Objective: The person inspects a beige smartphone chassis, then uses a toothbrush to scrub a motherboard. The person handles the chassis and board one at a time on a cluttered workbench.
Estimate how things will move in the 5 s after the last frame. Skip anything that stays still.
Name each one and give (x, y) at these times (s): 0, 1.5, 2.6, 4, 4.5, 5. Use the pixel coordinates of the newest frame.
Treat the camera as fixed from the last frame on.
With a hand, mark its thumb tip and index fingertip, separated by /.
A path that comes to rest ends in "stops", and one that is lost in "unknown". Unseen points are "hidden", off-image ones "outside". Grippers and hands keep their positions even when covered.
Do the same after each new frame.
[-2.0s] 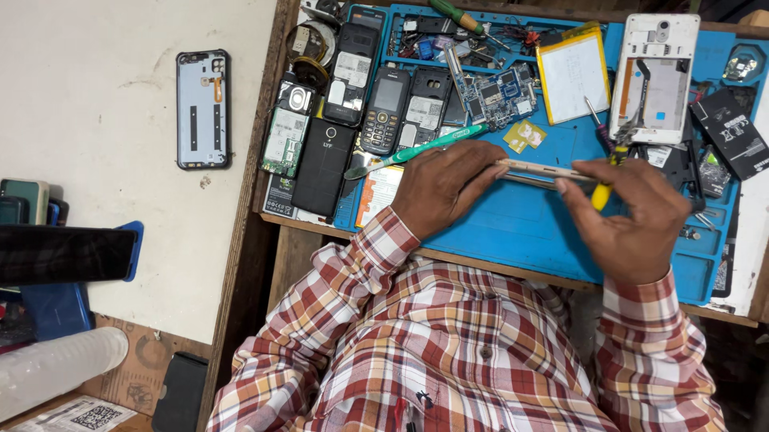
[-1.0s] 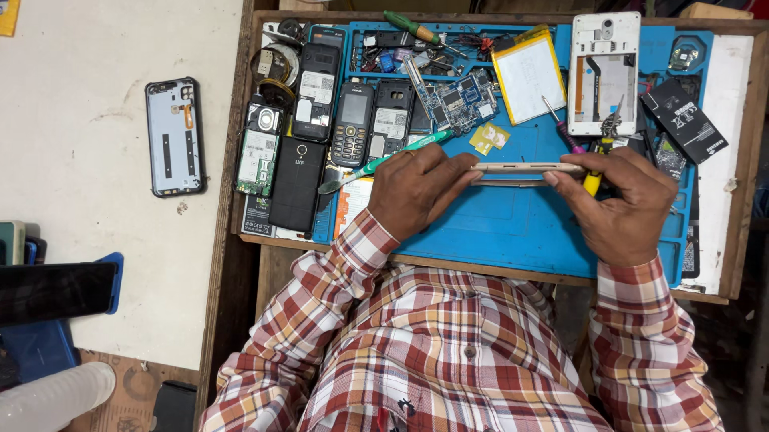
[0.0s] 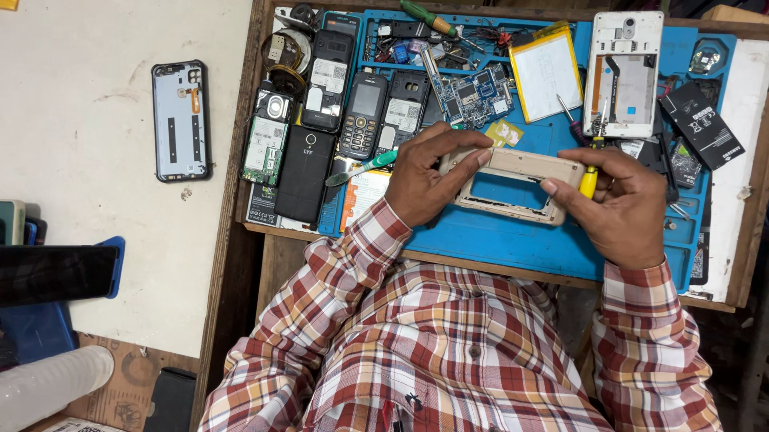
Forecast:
beige smartphone chassis: (515, 184) (544, 147) (508, 147) (531, 132) stops
yellow and black screwdriver: (590, 178) (631, 167) (563, 180) (575, 180) stops
left hand: (484, 158)/(485, 142) (479, 163)/(453, 82) (473, 163)/(460, 79) (487, 177)/(485, 105) (481, 173)/(487, 110) (479, 171)/(495, 147)
right hand: (551, 184)/(562, 158) (591, 155)/(609, 142) (540, 188)/(539, 164) (548, 181)/(553, 166) stops

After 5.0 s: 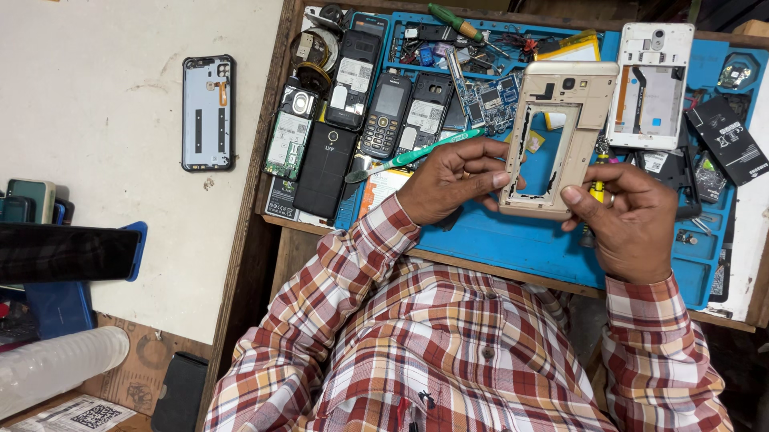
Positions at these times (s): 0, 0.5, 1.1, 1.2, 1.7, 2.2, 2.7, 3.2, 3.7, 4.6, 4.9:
beige smartphone chassis: (556, 140) (553, 142) (556, 154) (557, 159) (563, 182) (534, 201) (537, 207) (544, 197) (539, 189) (526, 179) (535, 178)
yellow and black screwdriver: (597, 190) (595, 190) (594, 199) (593, 208) (602, 211) (586, 189) (593, 187) (600, 185) (594, 187) (571, 184) (572, 189)
left hand: (501, 175)/(518, 154) (500, 171)/(518, 153) (502, 177)/(518, 163) (502, 180)/(520, 167) (511, 201)/(527, 189) (518, 178)/(520, 173) (526, 179)/(535, 171) (521, 199)/(527, 114) (533, 242)/(525, 115) (516, 185)/(546, 150) (523, 182)/(539, 157)
right hand: (569, 190)/(575, 176) (572, 190)/(572, 177) (581, 184)/(575, 178) (595, 176)/(585, 168) (604, 172)/(592, 169) (567, 189)/(560, 188) (568, 196)/(560, 186) (577, 182)/(570, 173) (570, 185)/(569, 177) (550, 182)/(551, 164) (555, 185)/(553, 175)

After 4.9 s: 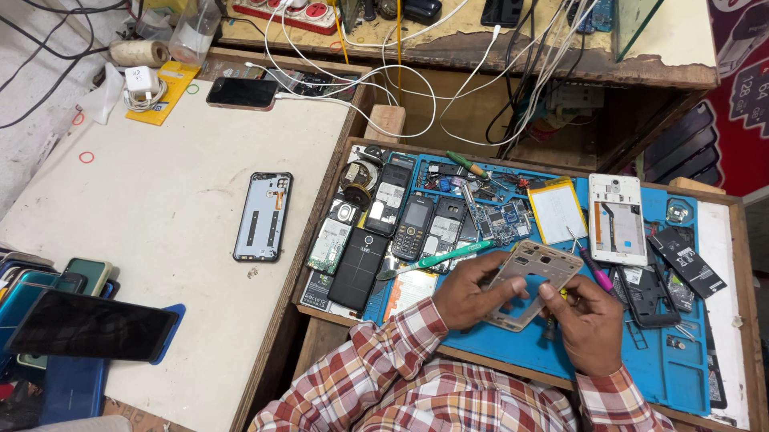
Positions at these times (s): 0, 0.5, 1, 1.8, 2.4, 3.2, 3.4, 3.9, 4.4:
beige smartphone chassis: (529, 284) (516, 271) (515, 261) (552, 246) (556, 246) (556, 244) (553, 246) (556, 260) (530, 278)
yellow and black screwdriver: (560, 296) (551, 295) (550, 298) (571, 302) (572, 304) (570, 303) (571, 304) (569, 267) (544, 274)
left hand: (520, 285)/(530, 267) (497, 254)/(499, 263) (498, 253)/(503, 248) (522, 310)/(529, 289) (520, 306)/(520, 300) (521, 305)/(514, 304) (523, 305)/(512, 307) (523, 324)/(513, 322) (501, 253)/(504, 270)
right hand: (545, 292)/(543, 284) (540, 294)/(531, 286) (534, 296)/(524, 292) (569, 281)/(553, 278) (569, 281)/(554, 280) (567, 280)/(555, 282) (570, 279)/(556, 280) (574, 278)/(558, 284) (550, 290)/(538, 306)

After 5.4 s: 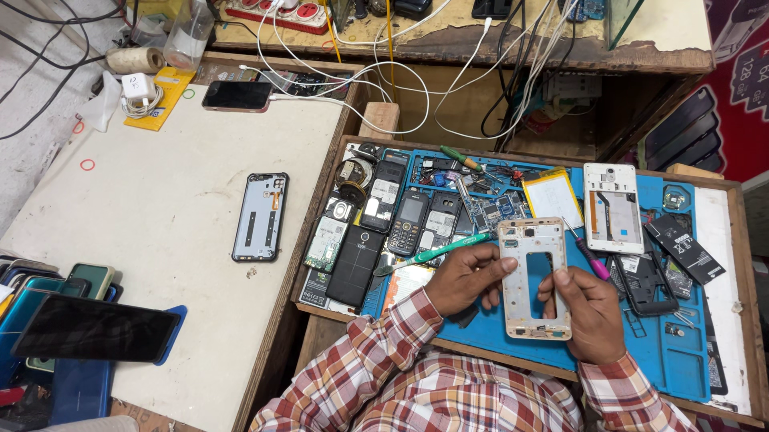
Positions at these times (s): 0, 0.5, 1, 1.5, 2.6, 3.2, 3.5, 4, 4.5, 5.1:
beige smartphone chassis: (535, 278) (536, 277) (534, 277) (540, 274) (519, 258) (526, 253) (525, 253) (590, 244) (633, 248) (635, 262)
yellow and black screwdriver: hidden hidden hidden hidden (559, 307) (560, 297) (561, 304) (635, 306) (663, 298) (579, 307)
pink and black screwdriver: (595, 264) (595, 264) (595, 264) (595, 264) (595, 264) (595, 264) (595, 264) (595, 264) (595, 264) (536, 280)
left hand: (508, 264)/(515, 271) (505, 259)/(517, 277) (506, 261)/(510, 283) (509, 265)/(511, 276) (485, 241)/(495, 251) (495, 250)/(511, 235) (494, 249)/(511, 233) (495, 263)/(497, 241) (451, 270)/(433, 262) (497, 252)/(493, 208)
right hand: (562, 274)/(542, 289) (563, 271)/(542, 287) (561, 272)/(541, 289) (566, 270)/(546, 286) (554, 278)/(535, 288) (560, 274)/(543, 280) (559, 275)/(537, 281) (610, 285)/(620, 282) (631, 281)/(648, 282) (546, 306)/(559, 287)

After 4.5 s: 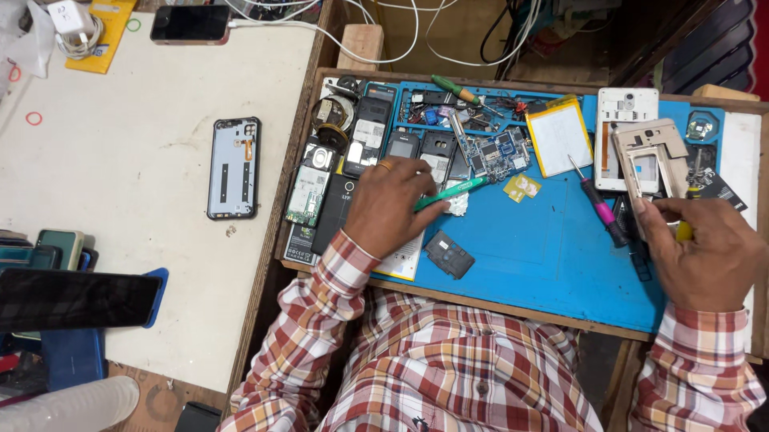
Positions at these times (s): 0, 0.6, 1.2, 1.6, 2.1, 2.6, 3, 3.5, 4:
beige smartphone chassis: (655, 174) (655, 190) stops
blue motherboard: (496, 155) (507, 155) (497, 148) (506, 208) (531, 230) (533, 224) (527, 219) (527, 223) (520, 226)
yellow and black screwdriver: (682, 229) (588, 242) (561, 235) (562, 235) (566, 241) (576, 247) (570, 249) (572, 256) (569, 260)
pink and black screwdriver: (600, 206) (542, 216) (534, 215) (545, 216) (546, 203) stops
left hand: (446, 207)/(426, 199) (499, 184)/(496, 132) (505, 190)/(491, 123) (498, 238)/(503, 184) (516, 257)/(528, 202) (503, 234)/(500, 184) (495, 224)/(488, 179) stops
right hand: (649, 211)/(668, 211) (551, 242)/(567, 220) (525, 236)/(548, 213) (541, 235)/(554, 208) (551, 240)/(553, 235) (578, 222)/(561, 228) (569, 229)/(552, 225) (569, 234)/(553, 235) (563, 240)/(557, 244)

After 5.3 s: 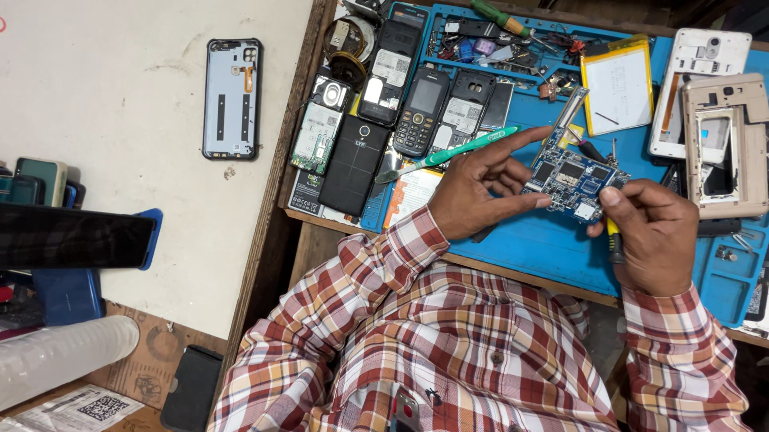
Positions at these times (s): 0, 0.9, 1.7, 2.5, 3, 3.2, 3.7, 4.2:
blue motherboard: (574, 182) (574, 181) (572, 185) (512, 115) (498, 114) (499, 109) (509, 115) (535, 119)
green and white toothbrush: (446, 154) (446, 154) (446, 154) (446, 154) (446, 154) (485, 153) (601, 152) (548, 176)
yellow and black screwdriver: (613, 223) (611, 223) (609, 224) (568, 203) (546, 228) stops
left hand: (544, 207)/(547, 128) (546, 206)/(548, 129) (543, 209)/(542, 133) (483, 132)/(482, 116) (459, 122)/(461, 105) (462, 120)/(460, 94) (483, 124)/(479, 96) (494, 136)/(489, 87)
right hand: (607, 192)/(599, 199) (607, 194)/(599, 203) (604, 193)/(597, 197) (563, 216)/(589, 168) (514, 170)/(522, 158) (492, 167)/(495, 160) (596, 205)/(592, 185) (573, 197)/(573, 168)

